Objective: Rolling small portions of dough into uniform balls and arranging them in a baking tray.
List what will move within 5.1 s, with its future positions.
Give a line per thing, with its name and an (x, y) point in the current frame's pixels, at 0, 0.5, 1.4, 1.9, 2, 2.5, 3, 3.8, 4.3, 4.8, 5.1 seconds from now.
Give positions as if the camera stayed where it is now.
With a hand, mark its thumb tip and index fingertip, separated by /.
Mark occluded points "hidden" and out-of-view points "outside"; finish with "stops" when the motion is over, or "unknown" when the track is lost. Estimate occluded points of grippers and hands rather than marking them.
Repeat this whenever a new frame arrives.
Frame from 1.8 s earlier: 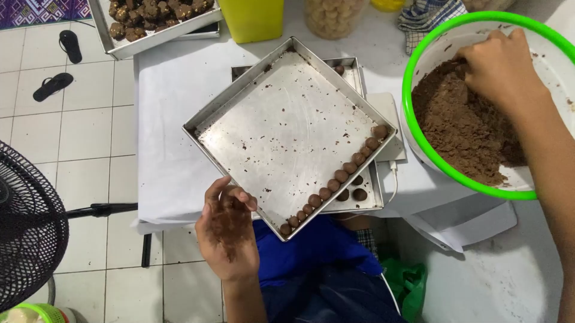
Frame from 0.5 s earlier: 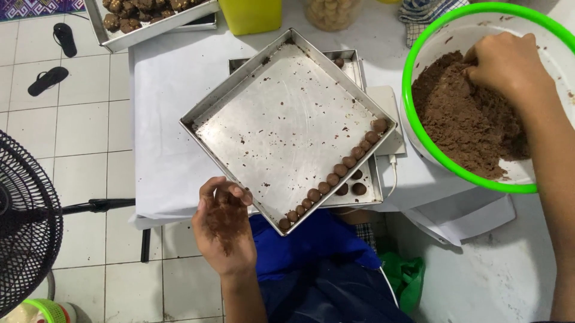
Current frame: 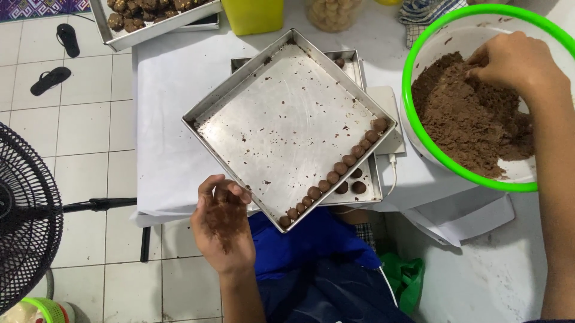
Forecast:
right hand: (478, 79)/(483, 62) (462, 75)/(479, 68) (458, 84)/(474, 74) (468, 79)/(476, 72) (470, 80)/(477, 72) (471, 82)/(475, 72) (477, 83)/(479, 72) (483, 90)/(484, 81) (485, 91)/(483, 82) (486, 79)/(495, 66) (486, 80)/(491, 68)

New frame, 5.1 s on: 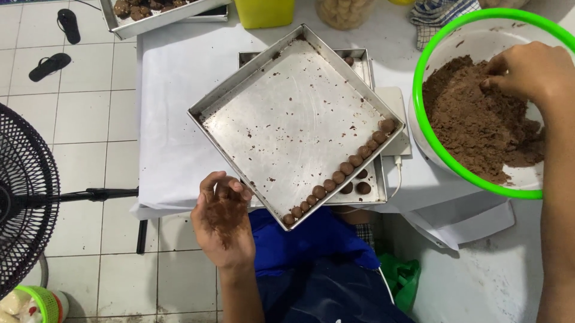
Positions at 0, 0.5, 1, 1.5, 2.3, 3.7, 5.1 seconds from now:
small portion of brown chocolate dough: (225, 213) (225, 213) (225, 213) (261, 177) (313, 169) (286, 179) (282, 180)
left hand: (202, 198)/(224, 173) (201, 199)/(223, 174) (201, 197)/(224, 173) (241, 165)/(260, 141) (298, 142)/(308, 129) (268, 156)/(277, 148) (264, 159)/(271, 150)
right hand: (493, 86)/(499, 75) (490, 88)/(497, 76) (485, 86)/(492, 73) (492, 51)/(498, 49) (455, 71)/(454, 48) (462, 70)/(474, 64) (456, 83)/(471, 72)

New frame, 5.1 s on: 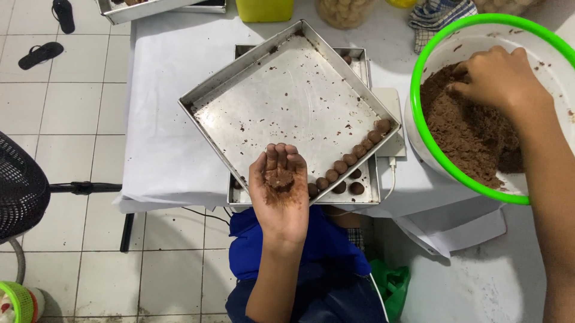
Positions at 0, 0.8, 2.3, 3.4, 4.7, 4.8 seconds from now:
small portion of brown chocolate dough: (279, 179) (280, 181) (278, 182) (279, 184) (297, 181) (296, 182)
left hand: (262, 157)/(270, 148) (263, 157)/(270, 149) (261, 160)/(267, 151) (261, 161)/(268, 153) (285, 156)/(306, 137) (285, 156)/(305, 139)
right hand: (455, 90)/(470, 80) (463, 87)/(473, 79) (452, 70)/(462, 60) (461, 83)/(462, 74) (313, 189)/(298, 178) (319, 189)/(297, 180)

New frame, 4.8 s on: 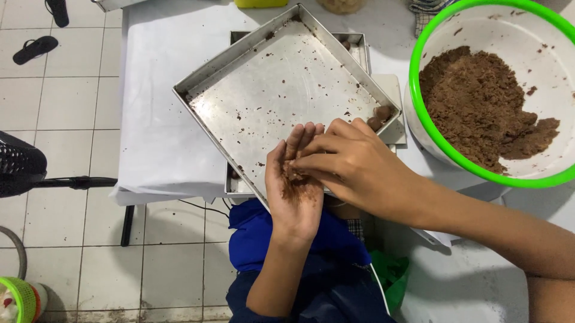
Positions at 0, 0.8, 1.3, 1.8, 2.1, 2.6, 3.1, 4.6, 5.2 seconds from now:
left hand: (281, 146)/(301, 128) (271, 145)/(285, 130) (271, 145)/(285, 132) (267, 147)/(280, 135) stops
right hand: (316, 179)/(293, 170) (481, 69)/(488, 48) (436, 86)/(441, 60) (436, 94)/(442, 68) (437, 95)/(445, 67) (437, 90)/(444, 68) (456, 86)/(446, 68) (448, 72)/(456, 49) (452, 63)/(459, 52)

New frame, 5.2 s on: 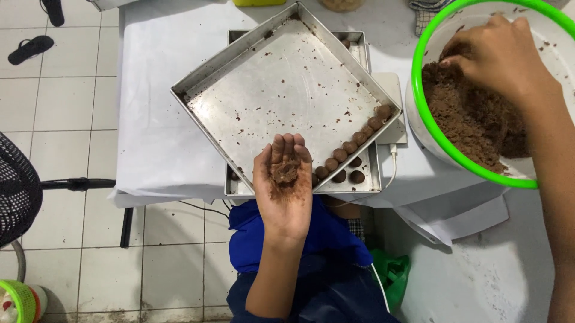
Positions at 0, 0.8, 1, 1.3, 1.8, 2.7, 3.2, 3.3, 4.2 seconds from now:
small portion of brown chocolate dough: (284, 171) (292, 171) (290, 172) (287, 171) (288, 173) (293, 177) (296, 174) (298, 175) (302, 171)
left hand: (266, 148)/(277, 139) (277, 147)/(292, 135) (274, 148)/(290, 134) (271, 147)/(285, 135) (273, 149)/(288, 135) (282, 153)/(303, 137) (283, 149)/(307, 127) (284, 148)/(310, 126) (280, 146)/(311, 120)
right hand: (450, 63)/(457, 51) (449, 42)/(460, 33) (461, 56)/(465, 49) (464, 57)/(464, 50) (465, 48)/(472, 38) (307, 184)/(295, 177) (311, 182)/(294, 168) (313, 183)/(293, 169) (312, 182)/(297, 174)

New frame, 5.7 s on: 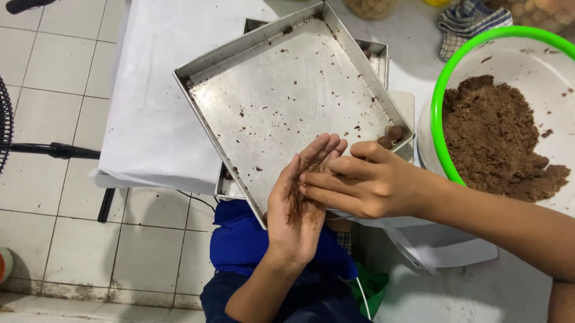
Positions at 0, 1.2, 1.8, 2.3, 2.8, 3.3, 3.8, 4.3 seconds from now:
small portion of brown chocolate dough: (308, 182) (302, 179) (296, 182) (290, 184) (291, 182) (296, 184) stops
left hand: (295, 160)/(330, 137) (266, 160)/(309, 128) (262, 158)/(299, 115) (258, 159)/(293, 116) (257, 157)/(297, 115) (265, 157)/(309, 118) (259, 154)/(304, 118) (261, 154)/(305, 117)
right hand: (317, 190)/(304, 184) (314, 204)/(295, 191) (305, 209)/(293, 169) (307, 214)/(292, 179) (308, 201)/(297, 172) (312, 196)/(298, 172) (319, 178)/(300, 169) (308, 200)/(293, 180)

